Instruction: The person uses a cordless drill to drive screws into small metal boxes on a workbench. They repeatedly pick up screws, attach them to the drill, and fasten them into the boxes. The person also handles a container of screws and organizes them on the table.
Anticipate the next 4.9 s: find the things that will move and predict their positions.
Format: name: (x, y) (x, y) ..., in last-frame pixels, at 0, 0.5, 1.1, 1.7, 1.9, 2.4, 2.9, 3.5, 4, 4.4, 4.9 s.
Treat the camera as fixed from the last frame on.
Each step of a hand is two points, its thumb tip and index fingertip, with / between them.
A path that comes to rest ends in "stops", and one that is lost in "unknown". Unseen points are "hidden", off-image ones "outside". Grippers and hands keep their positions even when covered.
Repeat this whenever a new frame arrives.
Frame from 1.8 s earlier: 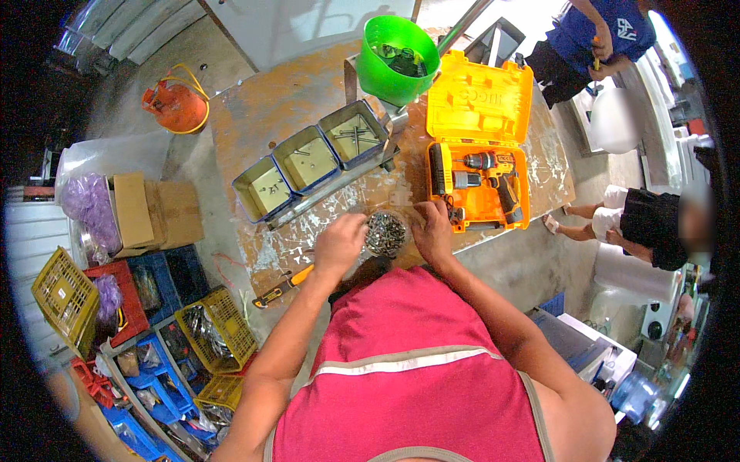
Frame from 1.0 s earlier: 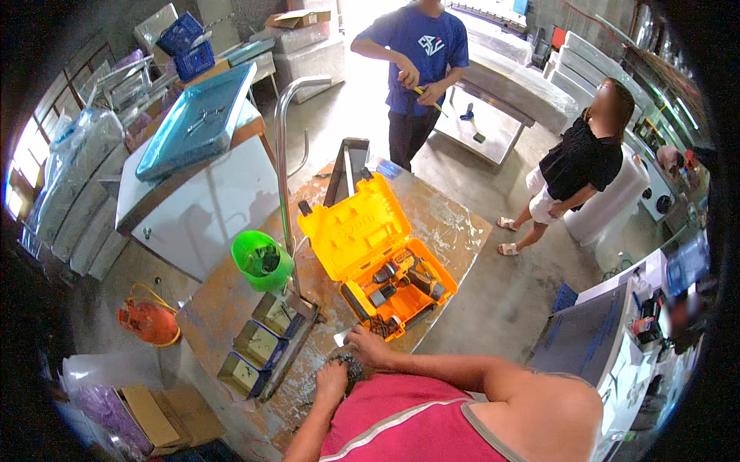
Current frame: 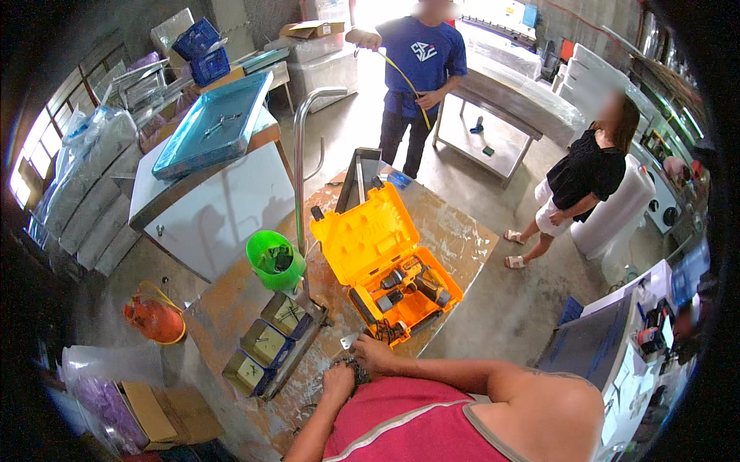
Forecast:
small metal screw: hidden (343, 365) (344, 365) (322, 364) hidden hidden hidden hidden hidden hidden hidden
left hand: (349, 374)/(347, 372) (340, 367)/(338, 365) (343, 367)/(345, 369) (318, 366)/(319, 364) (249, 371)/(246, 369) (350, 367)/(349, 365) (351, 365)/(351, 363) (342, 373)/(340, 375) (345, 368)/(343, 369) (347, 367)/(345, 366) (351, 366)/(347, 367)

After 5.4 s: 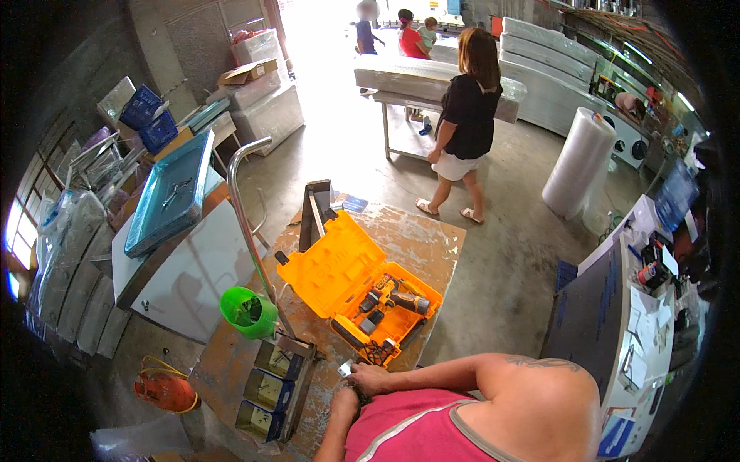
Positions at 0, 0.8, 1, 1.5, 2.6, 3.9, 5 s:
small metal screw: hidden hidden (348, 394) (299, 411) (310, 417) hidden hidden
left hand: (356, 394)/(354, 395) (351, 397)/(350, 395) (346, 396)/(347, 394) (295, 413)/(294, 410) (302, 419)/(308, 421) (353, 392)/(349, 391) (260, 424)/(260, 424)

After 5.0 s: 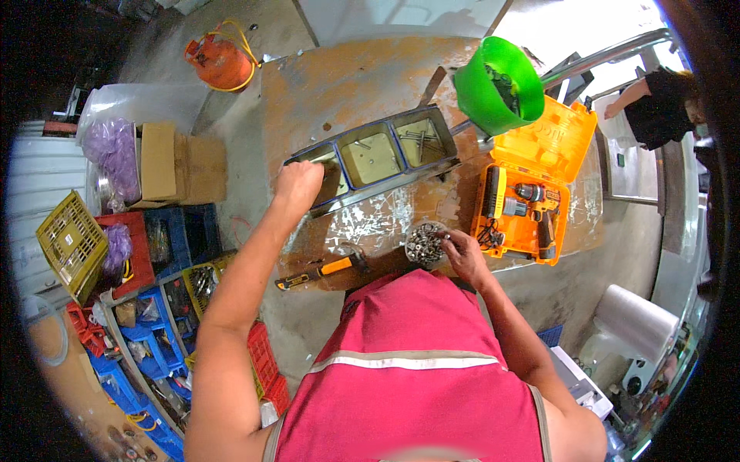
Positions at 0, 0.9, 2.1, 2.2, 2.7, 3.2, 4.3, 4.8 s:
small metal screw: hidden (450, 226) (458, 245) (458, 245) hidden hidden hidden hidden
left hand: (309, 176)/(308, 176) (399, 192)/(393, 182) (418, 236)/(419, 235) (419, 237)/(420, 235) (413, 232)/(410, 231) (419, 217)/(420, 224) (430, 227)/(429, 224) (433, 246)/(434, 245)
right hand: (445, 240)/(439, 234) (456, 224)/(451, 220) (464, 243)/(461, 238) (464, 243)/(461, 239) (454, 245)/(450, 241) (456, 262)/(455, 256) (484, 267)/(482, 261) (484, 273)/(483, 266)

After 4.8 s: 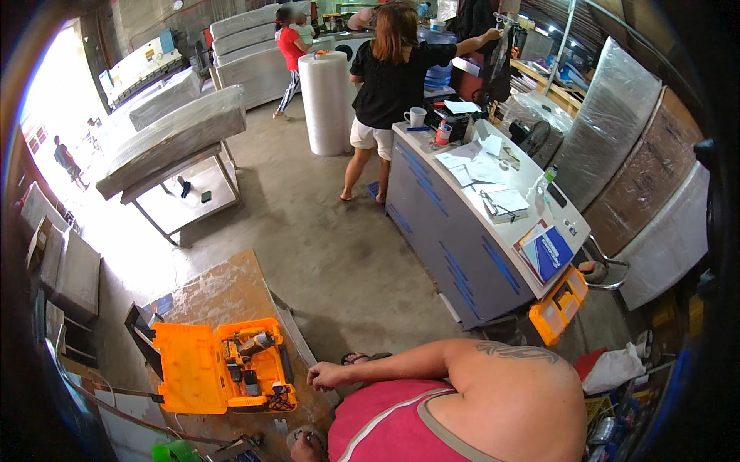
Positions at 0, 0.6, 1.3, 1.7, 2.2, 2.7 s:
left hand: (310, 433)/(311, 430) (308, 433)/(310, 429) (315, 431)/(310, 428) (316, 435)/(308, 432) (320, 438)/(316, 439) (321, 447)/(317, 449)

